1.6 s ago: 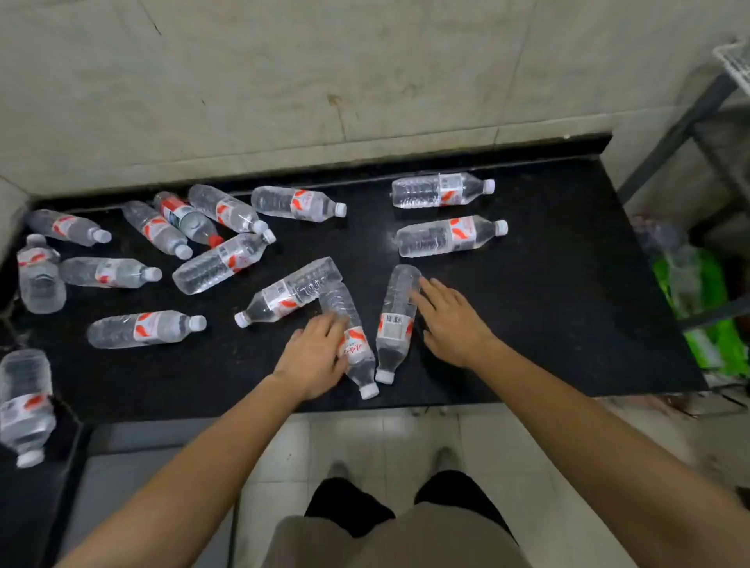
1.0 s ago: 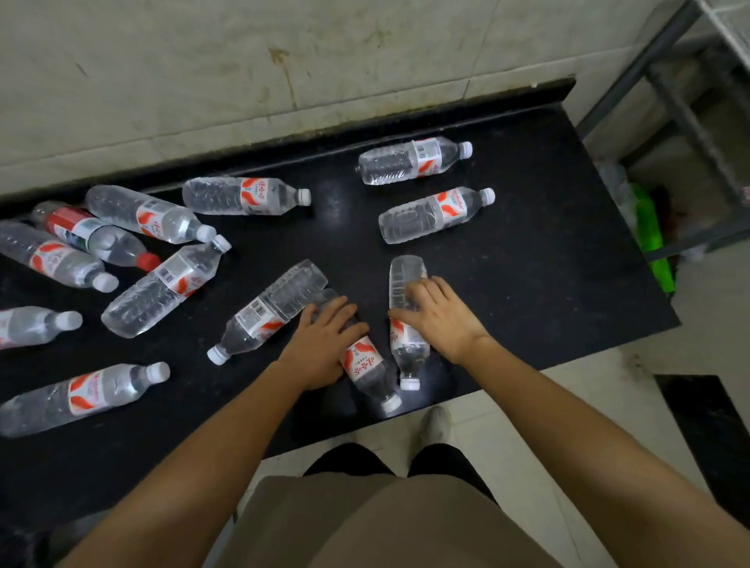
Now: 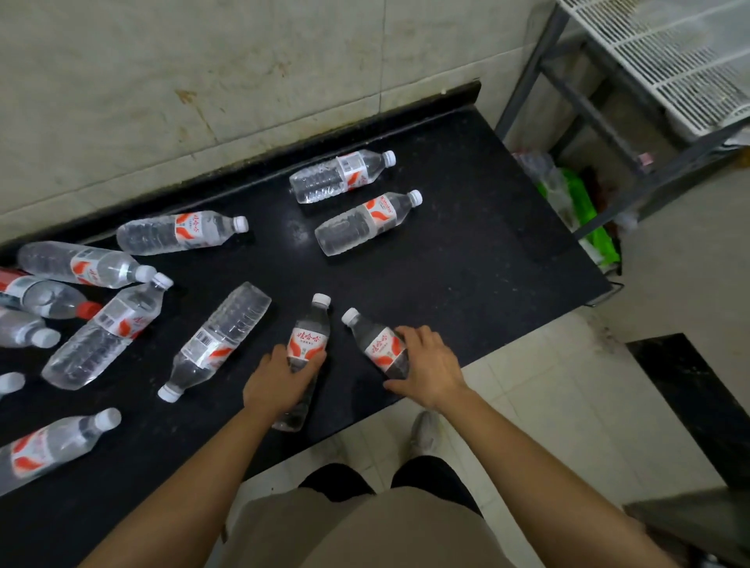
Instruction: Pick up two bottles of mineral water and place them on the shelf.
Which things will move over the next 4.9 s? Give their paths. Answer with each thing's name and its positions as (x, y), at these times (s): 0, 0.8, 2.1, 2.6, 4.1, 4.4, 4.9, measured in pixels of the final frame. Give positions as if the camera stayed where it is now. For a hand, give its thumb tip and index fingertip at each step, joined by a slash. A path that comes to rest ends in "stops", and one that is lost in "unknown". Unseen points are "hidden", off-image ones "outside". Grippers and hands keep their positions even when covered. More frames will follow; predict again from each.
clear water bottle with white cap: (302, 361) (381, 301) outside outside outside outside outside
clear water bottle with white cap: (387, 349) (479, 321) outside outside outside outside outside
left hand: (322, 352)/(291, 356) (406, 319)/(391, 302) outside outside outside outside outside
right hand: (385, 381)/(401, 330) (449, 324)/(489, 317) outside outside outside outside outside

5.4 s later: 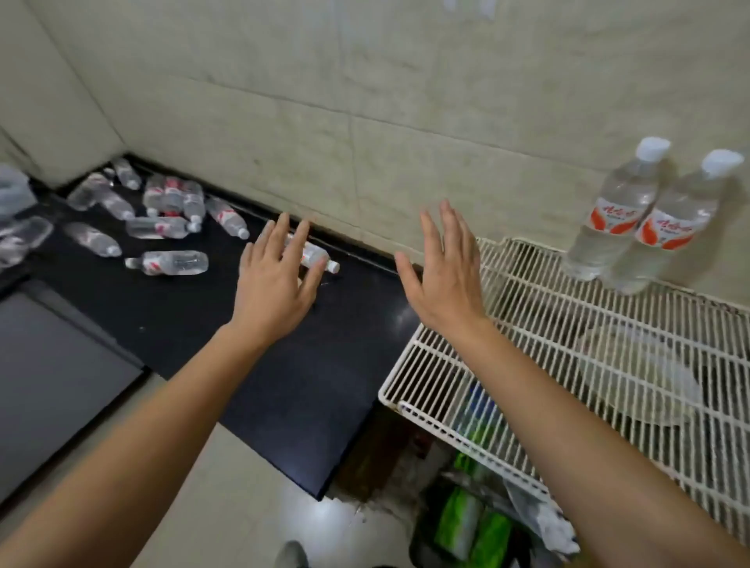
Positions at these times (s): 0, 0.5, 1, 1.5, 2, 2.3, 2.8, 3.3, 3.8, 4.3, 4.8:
clear water bottle with white cap: (169, 263) (169, 263) (169, 263) (170, 259) (186, 261) (183, 266) (172, 248) (171, 254) (168, 271) (174, 322) (260, 447)
clear water bottle with white cap: (283, 285) (283, 285) (283, 285) (280, 293) (243, 292) (231, 293) (205, 267) (205, 263) (194, 304) (179, 376) outside
left hand: (320, 263)/(303, 230) (107, 304)/(99, 275) (137, 295)/(137, 275) (161, 273)/(169, 250) (159, 267)/(177, 246) (152, 277)/(164, 255) (164, 227)/(166, 221) (164, 252)/(168, 238) (173, 236)/(179, 247) (192, 282)/(186, 298) (274, 388)/(306, 416)
right hand: (402, 253)/(428, 214) (207, 291)/(229, 264) (228, 300)/(246, 280) (270, 307)/(282, 273) (212, 320)/(247, 282) (196, 315)/(233, 293) (203, 250)/(209, 246) (190, 265)/(204, 238) (183, 289)/(210, 287) (193, 339)/(191, 367) outside

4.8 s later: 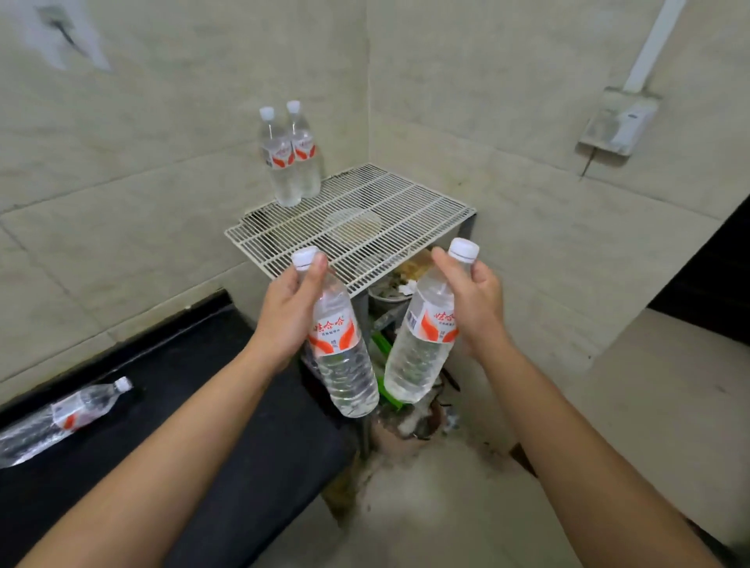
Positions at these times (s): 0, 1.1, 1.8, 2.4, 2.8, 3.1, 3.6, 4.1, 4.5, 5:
clear water bottle with white cap: (336, 335) (338, 130) (324, 132) (326, 138) stops
clear water bottle with white cap: (429, 324) (376, 144) (345, 132) stops
left hand: (323, 257)/(333, 287) (334, 89)/(331, 95) (320, 99)/(306, 101) (328, 107)/(308, 113) (299, 85)/(271, 74) (264, 209)/(223, 207) (166, 464)/(104, 507) outside outside outside
right hand: (431, 254)/(434, 266) (370, 105)/(377, 117) (332, 99)/(339, 109) (335, 103)/(337, 115) (333, 87)/(340, 66) (293, 148)/(290, 118) (197, 373)/(166, 334) outside (16, 500)/(5, 460) outside

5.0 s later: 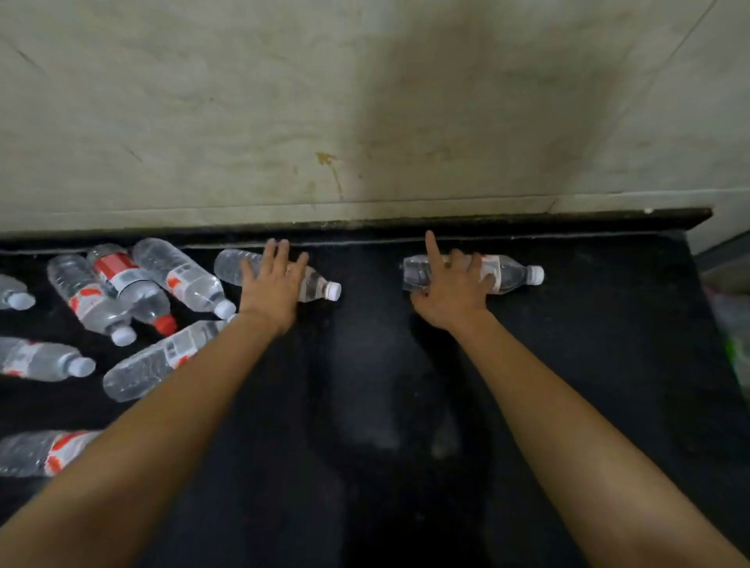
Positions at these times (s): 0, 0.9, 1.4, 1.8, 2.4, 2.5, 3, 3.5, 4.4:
clear water bottle with white cap: (277, 276) (311, 343) (313, 383) (318, 394) outside outside hidden hidden outside
clear water bottle with white cap: (471, 274) (419, 372) (398, 376) (409, 420) outside outside hidden hidden outside
left hand: (284, 300)/(299, 249) (341, 335)/(308, 329) (345, 369)/(307, 364) (340, 377)/(316, 365) outside outside unknown
right hand: (417, 290)/(434, 230) (397, 377)/(435, 346) (363, 392)/(421, 368) (379, 432)/(422, 406) outside unknown

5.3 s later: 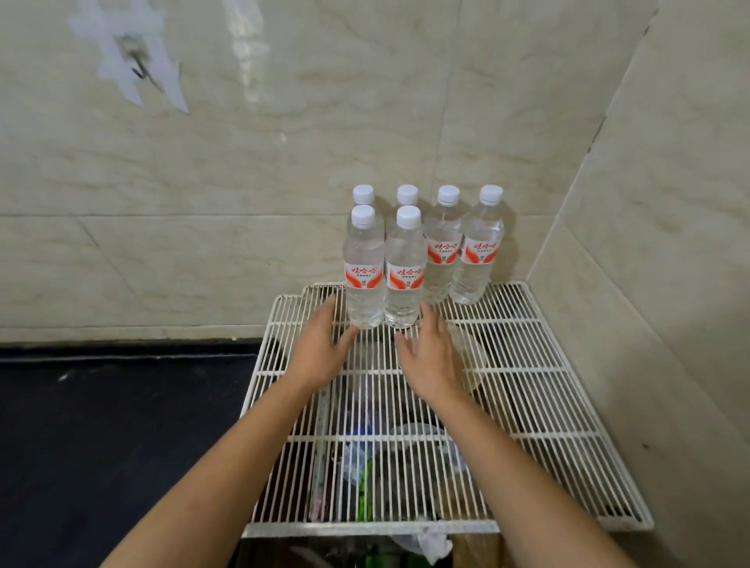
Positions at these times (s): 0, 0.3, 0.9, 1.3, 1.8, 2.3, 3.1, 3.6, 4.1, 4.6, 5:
left hand: (358, 326)/(338, 292) (232, 428)/(199, 392) outside unknown
right hand: (397, 333)/(422, 298) (336, 388)/(348, 349) outside outside outside outside outside outside outside outside outside

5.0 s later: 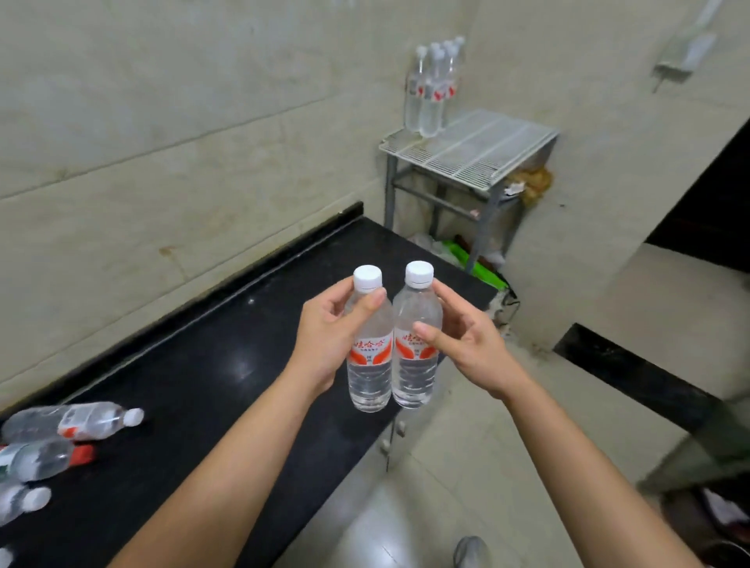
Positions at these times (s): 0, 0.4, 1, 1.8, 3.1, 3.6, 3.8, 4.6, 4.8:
clear water bottle with white cap: (369, 340) (596, 261) (601, 146) (529, 76) (475, 65) (481, 62) (481, 62) hidden hidden
clear water bottle with white cap: (416, 336) (621, 266) (624, 151) (539, 76) (487, 60) (503, 45) (503, 45) hidden hidden
left hand: (378, 295)/(380, 284) (600, 224)/(594, 219) (602, 118)/(604, 118) (523, 54)/(512, 54) (467, 51)/(454, 46) (474, 35)/(456, 23) (472, 69)/(456, 58) (453, 205)/(426, 207) (444, 292)/(408, 309)
right hand: (418, 326)/(425, 275) (614, 264)/(620, 220) (619, 147)/(619, 121) (528, 80)/(526, 60) (468, 48)/(462, 49) (485, 35)/(482, 24) (483, 61)/(477, 49) (433, 166)/(410, 149) (404, 238)/(374, 219)

